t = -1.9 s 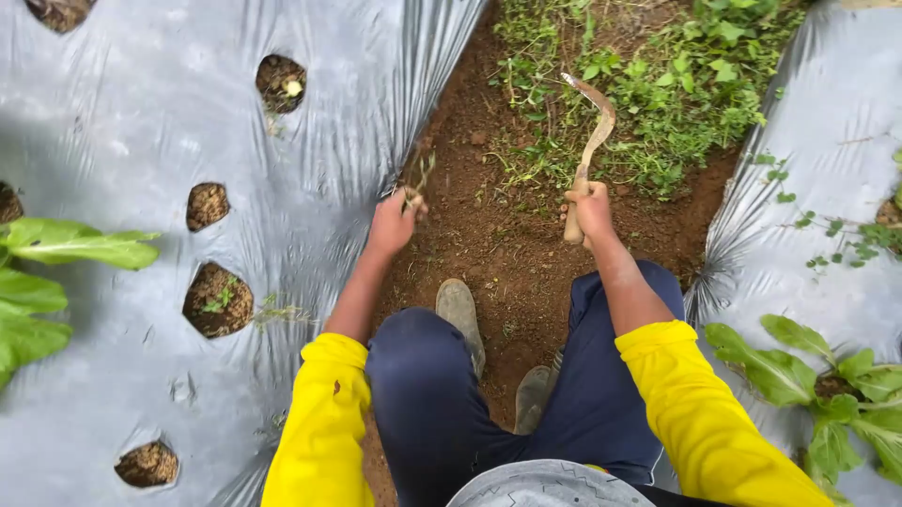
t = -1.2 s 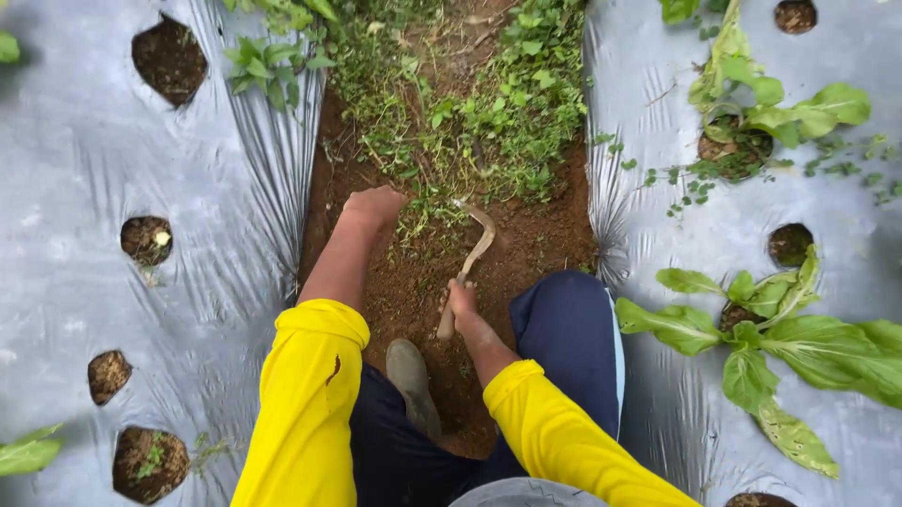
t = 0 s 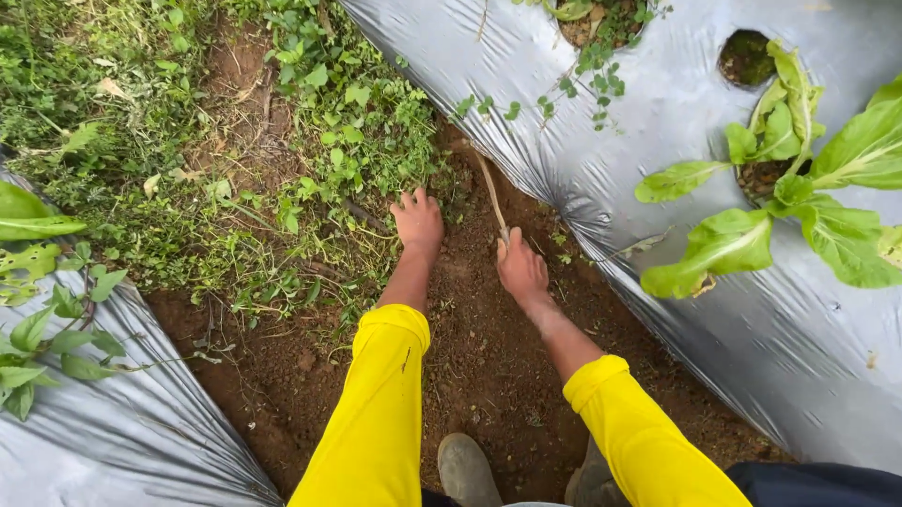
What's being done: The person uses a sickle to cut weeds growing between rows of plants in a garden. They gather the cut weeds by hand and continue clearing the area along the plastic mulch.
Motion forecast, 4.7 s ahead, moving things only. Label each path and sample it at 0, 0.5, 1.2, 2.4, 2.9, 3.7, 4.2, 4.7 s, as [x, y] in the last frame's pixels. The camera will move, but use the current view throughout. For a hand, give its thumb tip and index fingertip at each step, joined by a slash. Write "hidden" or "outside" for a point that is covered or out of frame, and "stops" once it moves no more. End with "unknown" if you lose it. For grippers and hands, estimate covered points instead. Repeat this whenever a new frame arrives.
curved sickle with wooden handle: [499, 215] [493, 194] [489, 268] [488, 292] [496, 275] [469, 267] [475, 260] [467, 280]
left hand: [433, 214]/[424, 211] [419, 226]/[413, 222] [387, 251]/[383, 245] [393, 262]/[381, 238] [433, 230]/[423, 207] [404, 247]/[396, 238] [387, 261]/[377, 251] [390, 252]/[384, 247]
right hand: [497, 242]/[508, 243] [498, 223]/[509, 225] [478, 291]/[483, 296] [474, 328]/[487, 311] [488, 314]/[502, 289] [459, 298]/[465, 283] [464, 293]/[470, 280] [457, 314]/[462, 302]

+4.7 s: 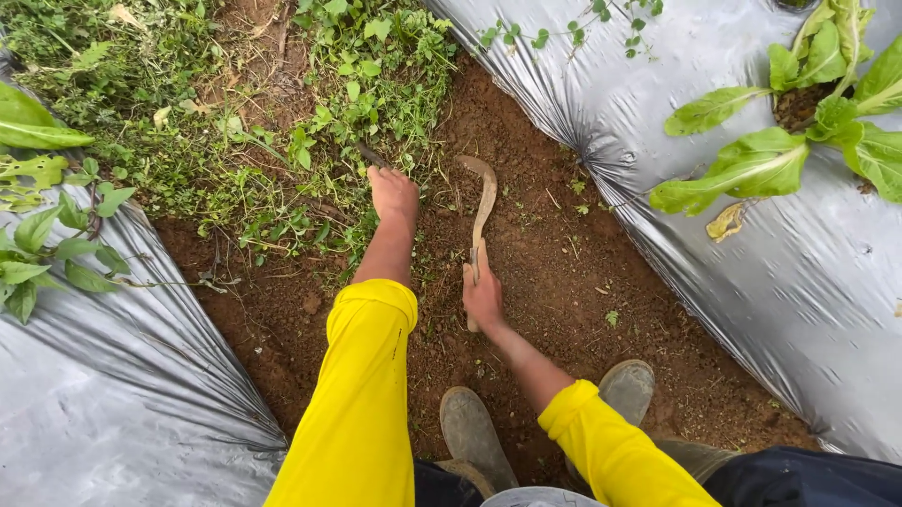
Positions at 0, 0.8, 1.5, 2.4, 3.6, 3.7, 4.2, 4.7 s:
curved sickle with wooden handle: [478, 234] [479, 264] [464, 265] [502, 226] [459, 256] [457, 277] [444, 288] [448, 257]
left hand: [400, 202]/[394, 197] [467, 187]/[458, 162] [444, 178]/[441, 164] [403, 209]/[401, 206] [389, 204]/[389, 198] stops
right hand: [466, 267]/[471, 257] [468, 301]/[482, 272] [456, 307]/[465, 287] [478, 256]/[483, 257] [442, 287]/[446, 286] [443, 310]/[446, 310] [433, 319]/[437, 318] [436, 286]/[438, 285]

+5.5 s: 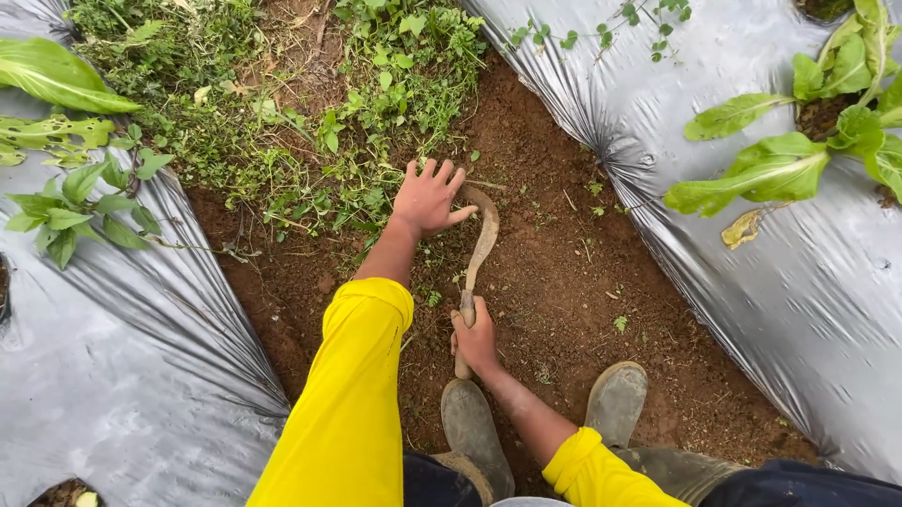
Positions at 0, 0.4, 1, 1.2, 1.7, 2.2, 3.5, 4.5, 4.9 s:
curved sickle with wooden handle: [472, 273] [456, 278] [448, 272] [448, 272] [447, 272] [495, 265] [519, 87] [531, 34] [519, 61]
left hand: [477, 207]/[460, 174] [449, 197]/[453, 184] [438, 184]/[431, 181] [437, 185]/[431, 180] [437, 182]/[431, 176] [397, 185]/[391, 186] [445, 183]/[440, 167] [405, 36]/[396, 17] [427, 6]/[415, 14]
right hand: [455, 311]/[460, 298] [439, 317]/[437, 312] [430, 313]/[429, 308] [431, 312]/[430, 307] [432, 313]/[428, 307] [464, 297]/[477, 285] [528, 137]/[538, 106] [586, 64]/[569, 48] [580, 79]/[565, 63]

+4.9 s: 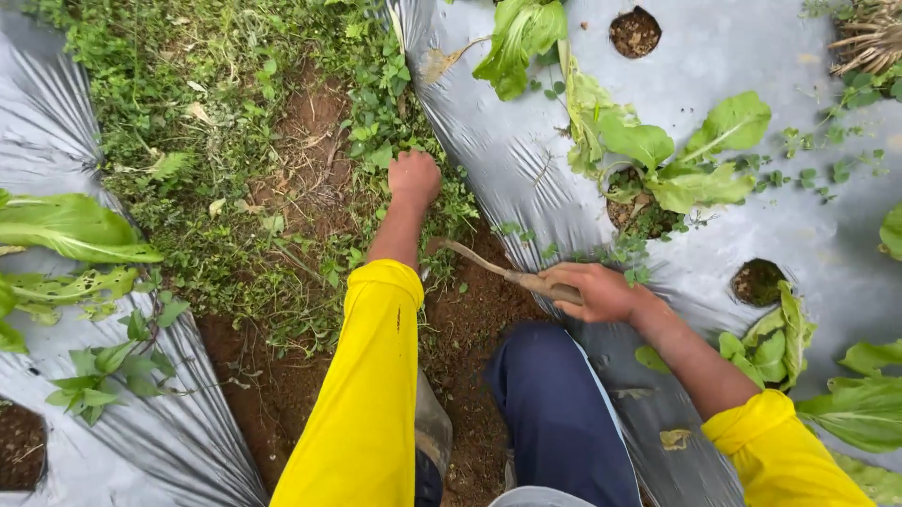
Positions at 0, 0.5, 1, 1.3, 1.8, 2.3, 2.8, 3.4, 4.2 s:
curved sickle with wooden handle: [505, 273] [501, 265] [503, 266] [503, 269] [504, 274] [507, 284] [501, 279] [480, 305] [480, 243]
handful of green weeds: [423, 158] [435, 180] [437, 195] [436, 199] [421, 206] [318, 278] hidden hidden hidden
left hand: [434, 167]/[423, 166] [432, 191]/[431, 197] [430, 204]/[428, 203] [430, 208]/[425, 191] [411, 219]/[409, 210] [299, 293]/[299, 289] [448, 219]/[428, 191] [465, 197]/[459, 184] [442, 206]/[440, 205]
right hand: [554, 302]/[544, 284] [547, 295]/[543, 283] [548, 296]/[543, 286] [547, 296]/[541, 285] [550, 302]/[543, 287] [553, 306]/[542, 289] [544, 301]/[535, 280] [483, 326]/[494, 311] [482, 270]/[492, 268]

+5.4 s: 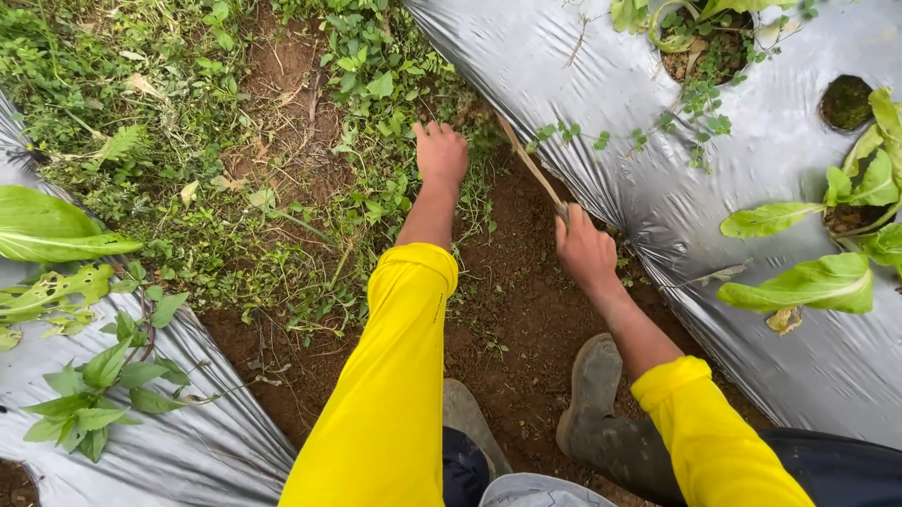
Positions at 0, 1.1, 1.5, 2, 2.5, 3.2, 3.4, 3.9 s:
curved sickle with wooden handle: [544, 184] [567, 217] [530, 178] [512, 155] [508, 148] [518, 183] [515, 189] [521, 194]
left hand: [457, 147]/[446, 146] [462, 160]/[452, 157] [450, 163]/[444, 163] [436, 166]/[431, 164] [429, 169]/[425, 173] [426, 178]/[422, 176] [420, 186]/[419, 179] [404, 188]/[401, 178]
right hand: [556, 221]/[567, 212] [573, 250]/[583, 242] [534, 210]/[542, 203] [515, 187]/[526, 179] [512, 179]/[524, 174] [521, 211]/[533, 208] [521, 213]/[531, 206] [527, 220]/[536, 212]

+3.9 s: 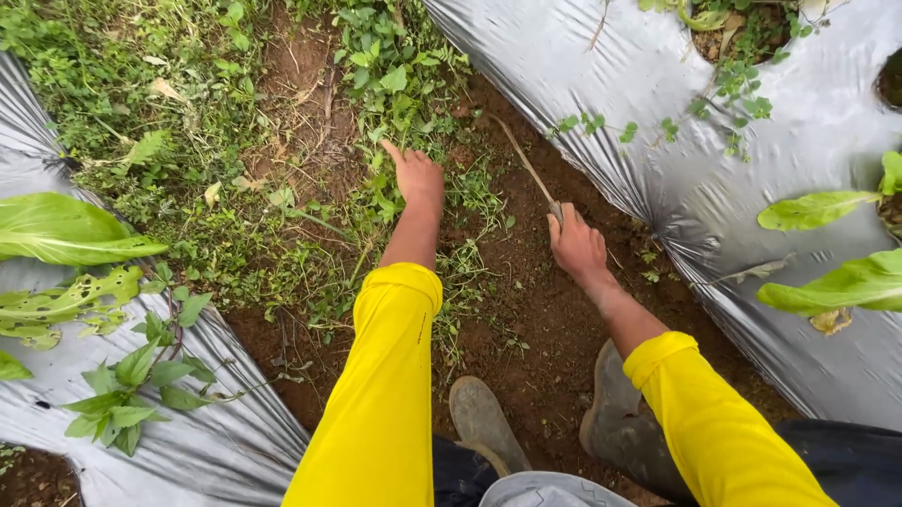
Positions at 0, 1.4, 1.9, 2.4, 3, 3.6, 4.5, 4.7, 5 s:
curved sickle with wooden handle: [544, 192] [527, 185] [514, 233] [521, 207] [513, 192] [535, 180] [534, 252] [531, 282] [532, 213]
left hand: [423, 187]/[420, 177] [449, 161]/[445, 126] [446, 162]/[447, 124] [465, 172]/[459, 131] [469, 170]/[451, 143] [477, 171]/[466, 140] [469, 183]/[463, 151] [461, 181]/[458, 147] [444, 186]/[451, 156]
right hand: [550, 218]/[559, 210] [528, 217]/[534, 219] [510, 261]/[512, 267] [516, 233]/[517, 238] [508, 214]/[511, 221] [537, 209]/[545, 213] [520, 277]/[517, 286] [521, 309]/[523, 317] [523, 232]/[525, 239]

